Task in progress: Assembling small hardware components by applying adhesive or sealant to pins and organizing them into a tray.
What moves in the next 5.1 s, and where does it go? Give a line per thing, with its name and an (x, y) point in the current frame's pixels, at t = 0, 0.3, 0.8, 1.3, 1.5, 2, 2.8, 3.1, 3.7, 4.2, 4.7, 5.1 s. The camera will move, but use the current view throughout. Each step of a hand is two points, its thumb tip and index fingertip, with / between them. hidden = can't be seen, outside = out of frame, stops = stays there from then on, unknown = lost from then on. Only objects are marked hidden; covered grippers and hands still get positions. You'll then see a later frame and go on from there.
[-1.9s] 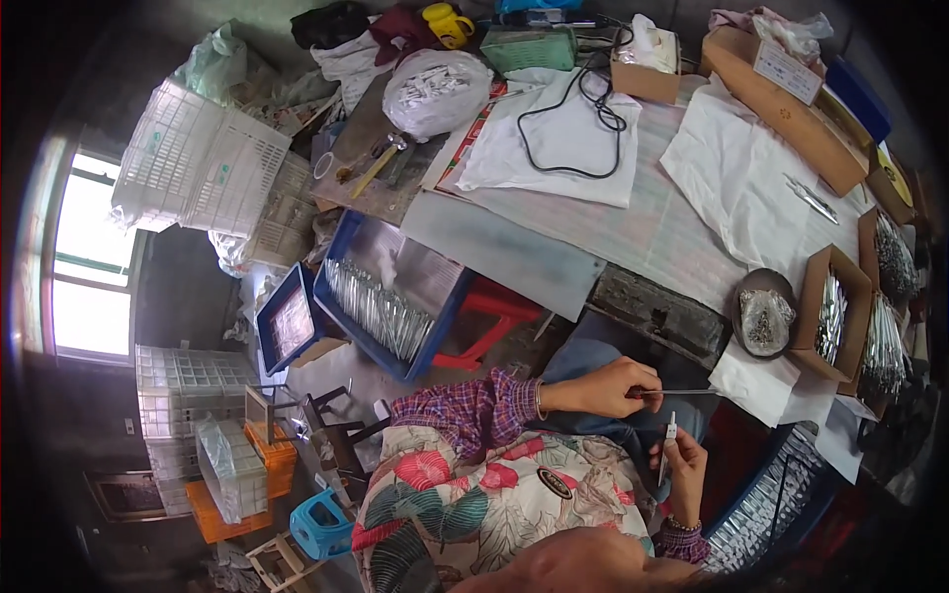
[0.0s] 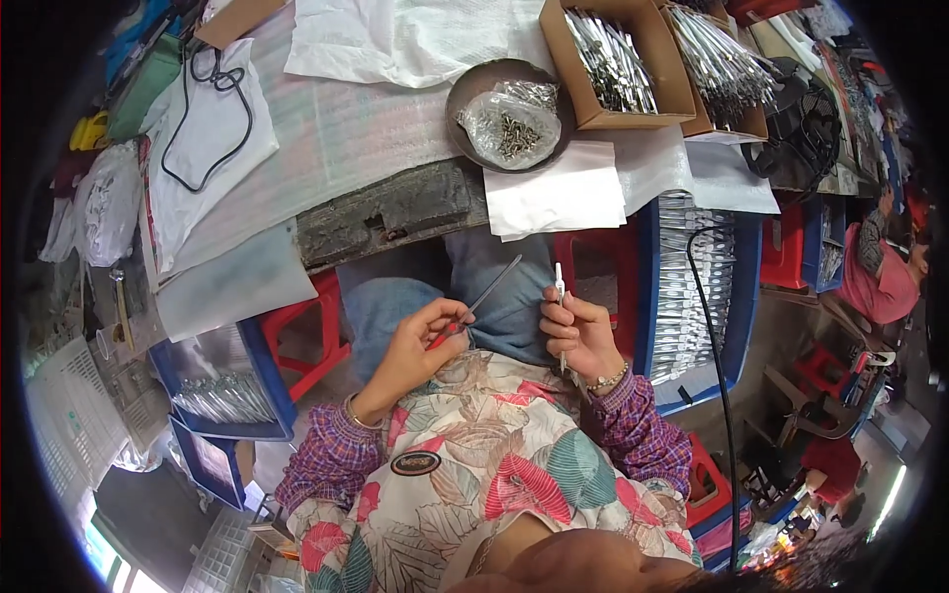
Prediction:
red-handled screwdriver: (472, 308) (480, 330) (476, 332) (480, 338) (479, 339) (482, 345) (475, 357) (478, 361) (481, 350) (480, 346) (483, 332) (484, 337)
slim metal handle with pin end: (560, 299) (563, 297) (562, 299) (555, 297) (553, 297) (557, 298) (551, 303) (553, 304) (546, 305) (541, 305) (547, 297) (548, 293)
left hand: (464, 344)/(467, 321) (466, 356)/(475, 325) (462, 360)/(471, 330) (465, 362)/(475, 334) (466, 361)/(477, 334) (462, 353)/(480, 343) (459, 349)/(490, 359) (464, 352)/(493, 359) (468, 359)/(485, 354) (462, 360)/(477, 341) (460, 355)/(476, 330) (468, 364)/(482, 329)
right hand: (570, 295)/(553, 296) (570, 296)/(553, 294) (562, 296)/(544, 295) (548, 304)/(538, 292) (547, 305)/(538, 290) (554, 306)/(554, 287) (551, 311)/(552, 290) (550, 313)/(552, 292) (544, 318)/(546, 296) (540, 318)/(541, 300) (545, 309)/(545, 289) (547, 305)/(544, 287)

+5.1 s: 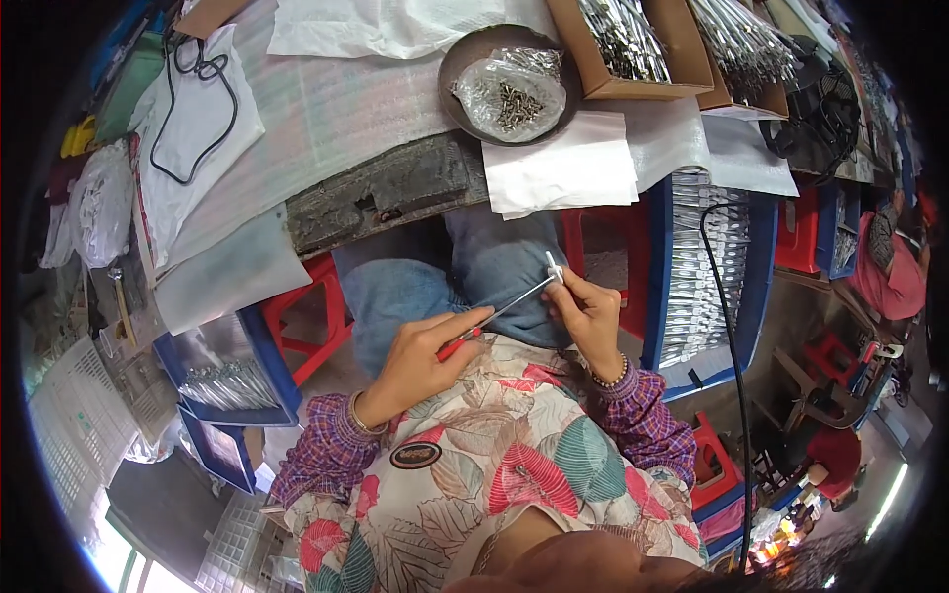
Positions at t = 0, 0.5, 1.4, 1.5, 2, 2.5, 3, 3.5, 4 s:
red-handled screwdriver: (488, 320) (491, 326) (501, 323) (499, 317) (305, 352) (228, 343) (220, 390) (402, 332) (418, 321)
slim metal handle with pin end: (556, 273) (558, 277) (567, 272) (563, 268) (552, 256) (538, 267) (534, 276) (518, 304) (520, 304)
small white wiping pad: hidden hidden (199, 358) (199, 358) (199, 358) (199, 358) (222, 366) (403, 348) (419, 355)
left hand: (472, 349)/(486, 311) (475, 345)/(489, 316) (493, 339)/(496, 330) (491, 337)/(493, 326) (299, 341)/(294, 334) (232, 353)/(226, 343) (221, 381)/(220, 369) (383, 345)/(406, 313) (401, 351)/(405, 326)
right hand: (554, 285)/(551, 266) (558, 288)/(559, 269) (564, 285)/(562, 271) (564, 282)/(563, 266) (550, 268)/(544, 250) (538, 280)/(531, 264) (532, 287)/(526, 272) (509, 303)/(496, 292) (513, 307)/(499, 295)

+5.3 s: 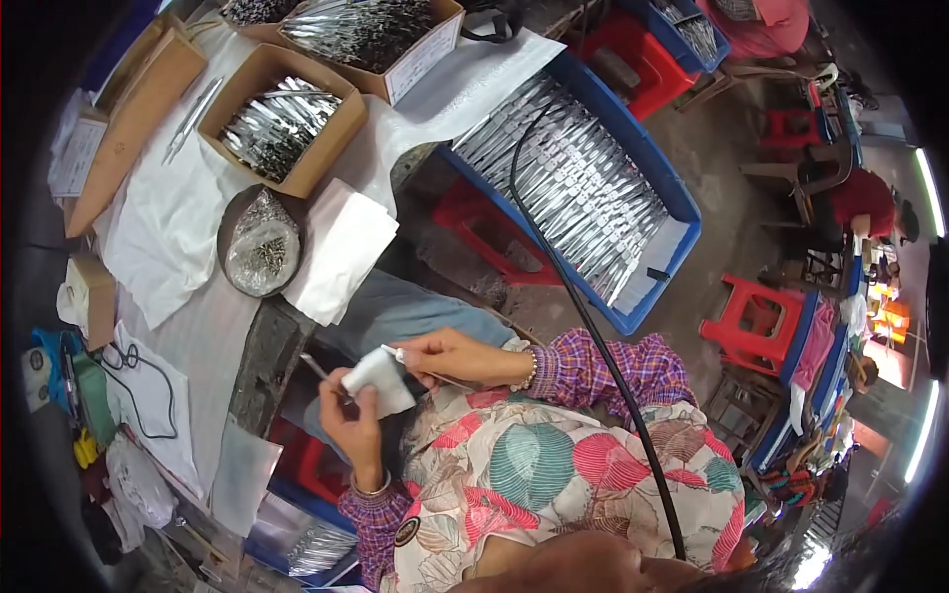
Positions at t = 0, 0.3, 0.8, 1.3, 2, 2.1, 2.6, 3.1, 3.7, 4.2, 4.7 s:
red-handled screwdriver: (329, 380) (337, 380) (293, 466) (257, 507) (222, 548) (220, 539) (234, 515) (246, 500) (257, 459) (153, 248) (163, 145)
slim metal handle with pin end: (415, 365) (421, 376) (410, 396) (554, 251) (620, 259) (635, 261) (626, 269) (626, 272) hidden hidden hidden
small white wiping pad: (380, 382) (376, 384) (320, 449) (267, 562) hidden hidden hidden hidden hidden hidden hidden
left hand: (367, 384)/(352, 376) (368, 382)/(349, 372) (303, 449)/(282, 443) (247, 544)/(244, 548) (227, 521)/(226, 518) (225, 522)/(225, 519) (236, 495)/(236, 492) (254, 480)/(254, 478) (263, 439)/(261, 435) (169, 267)/(165, 259) (165, 164)/(164, 158)
right hand: (404, 360)/(399, 372) (400, 357)/(423, 382) (399, 395)/(406, 415) (554, 251)/(534, 246) (627, 238)/(620, 228) (644, 240)/(639, 231) (625, 253)/(640, 237) (635, 258)/(642, 238) (550, 306)/(539, 304) (487, 344)/(467, 352) (480, 353)/(458, 361)

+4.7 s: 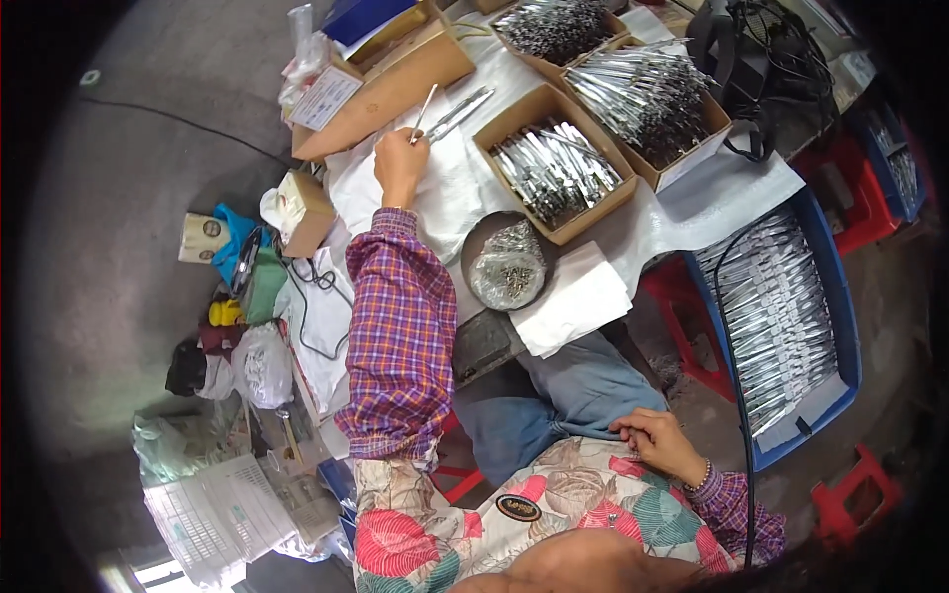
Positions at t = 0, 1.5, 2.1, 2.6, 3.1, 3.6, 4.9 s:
red-handled screwdriver: (420, 122) (561, 390) (542, 429) (550, 426) (571, 435) stops
slim metal handle with pin end: (461, 116) (606, 409) (605, 393) (612, 386) (641, 379) (639, 381) (629, 388)
left hand: (419, 140)/(418, 133) (558, 415)/(562, 396) (542, 451)/(543, 438) (543, 456)/(550, 432) (553, 460)/(563, 437) (556, 453)/(563, 433) (556, 450)/(561, 432)
right hand: (638, 429)/(618, 427) (598, 418)/(592, 406) (606, 403)/(600, 388) (612, 399)/(607, 383) (630, 388)/(624, 372) (628, 392)/(625, 376) (626, 399)/(624, 382)

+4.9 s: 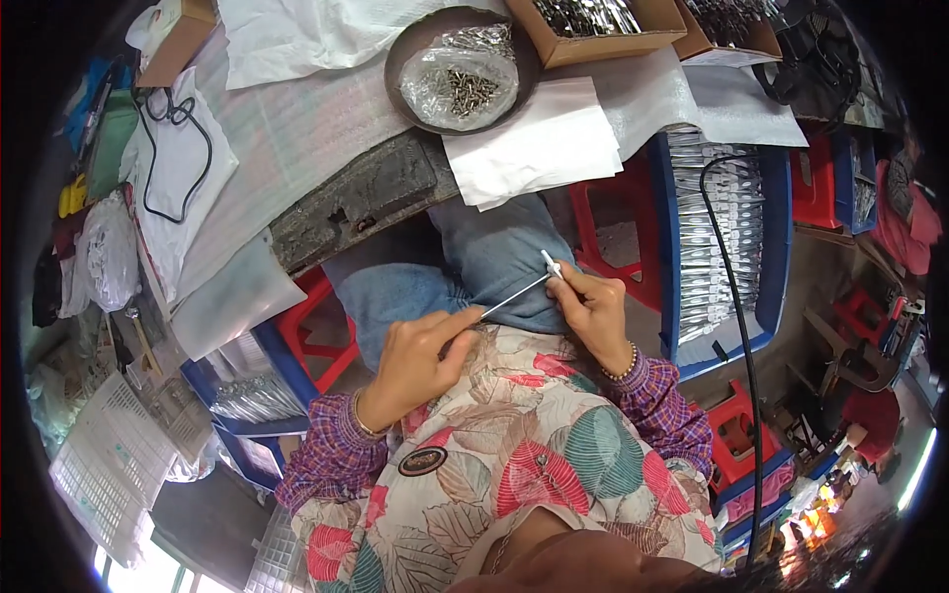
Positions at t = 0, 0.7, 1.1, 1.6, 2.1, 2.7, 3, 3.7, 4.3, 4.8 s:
red-handled screwdriver: (486, 314) (485, 318) (480, 334) (483, 327) (479, 308) (488, 316) (490, 315) (481, 321) stops
slim metal handle with pin end: (555, 270) (553, 270) (553, 274) (549, 276) (565, 289) (562, 281) (557, 275) (556, 276) (549, 282) (547, 279)
left hand: (472, 338)/(479, 315) (471, 340)/(480, 312) (466, 332)/(490, 335) (472, 342)/(481, 324) (470, 342)/(478, 304) (474, 346)/(482, 315) (472, 348)/(481, 317) (466, 331)/(482, 314) (469, 343)/(479, 319) (466, 349)/(476, 323)

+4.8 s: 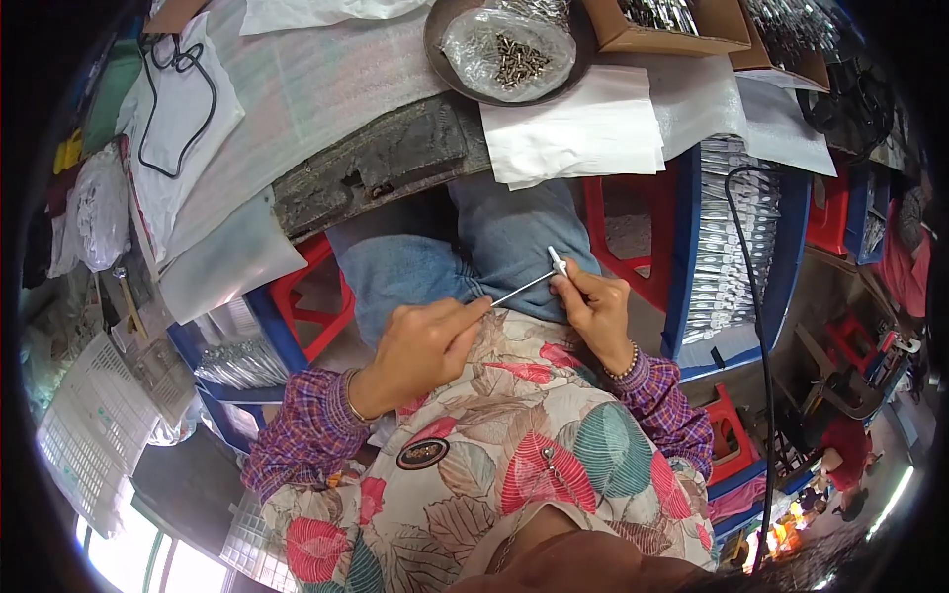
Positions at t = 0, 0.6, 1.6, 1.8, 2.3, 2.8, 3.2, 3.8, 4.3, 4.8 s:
red-handled screwdriver: (492, 305) (493, 305) (490, 307) (487, 309) (495, 297) (488, 308) (484, 323) (481, 321) stops
left hand: (473, 332)/(485, 306) (474, 333)/(488, 312) (467, 337)/(485, 315) (471, 324)/(488, 309) (473, 331)/(488, 302) (478, 332)/(492, 300) (480, 328)/(504, 320) (480, 320)/(503, 316) (481, 339)/(498, 313) (480, 328)/(498, 298)

